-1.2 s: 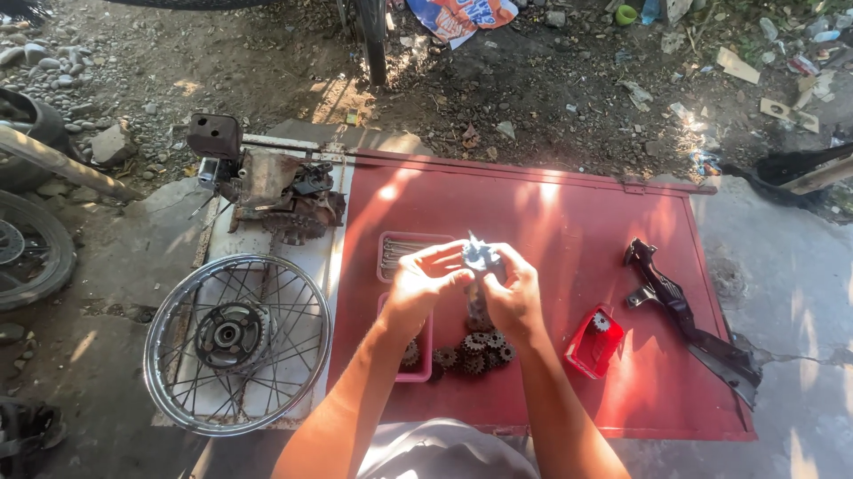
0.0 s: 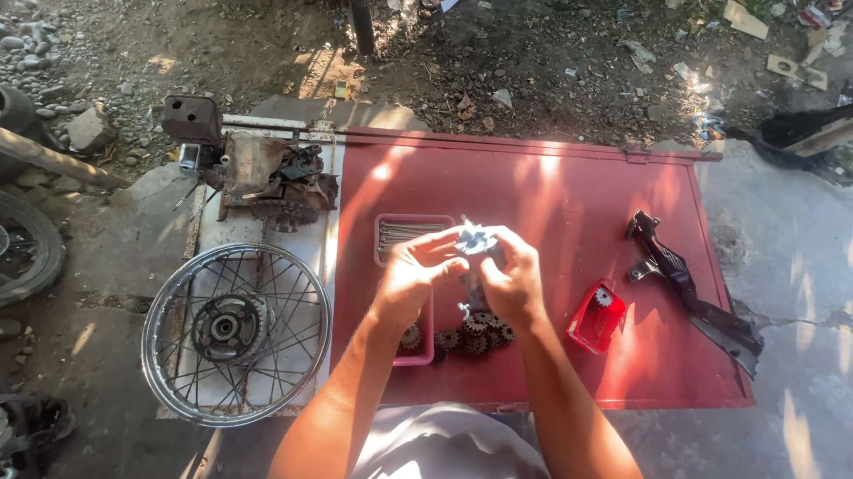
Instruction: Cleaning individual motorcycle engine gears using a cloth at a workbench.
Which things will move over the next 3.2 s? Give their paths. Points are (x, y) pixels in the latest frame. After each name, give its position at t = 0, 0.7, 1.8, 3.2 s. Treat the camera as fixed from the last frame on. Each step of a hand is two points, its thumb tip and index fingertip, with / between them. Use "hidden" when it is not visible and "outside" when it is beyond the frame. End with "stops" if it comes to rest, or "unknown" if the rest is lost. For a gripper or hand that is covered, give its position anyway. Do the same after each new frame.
small metal gear: (472, 241) (486, 238) (482, 247) (506, 241)
blue-grey cloth: (481, 258) (492, 254) (493, 262) (520, 257)
left hand: (467, 262)/(458, 224) (480, 275)/(471, 235) (483, 272)/(476, 234) (506, 285)/(498, 245)
right hand: (480, 265)/(467, 238) (497, 262)/(477, 242) (500, 252)/(487, 252) (514, 260)/(511, 246)

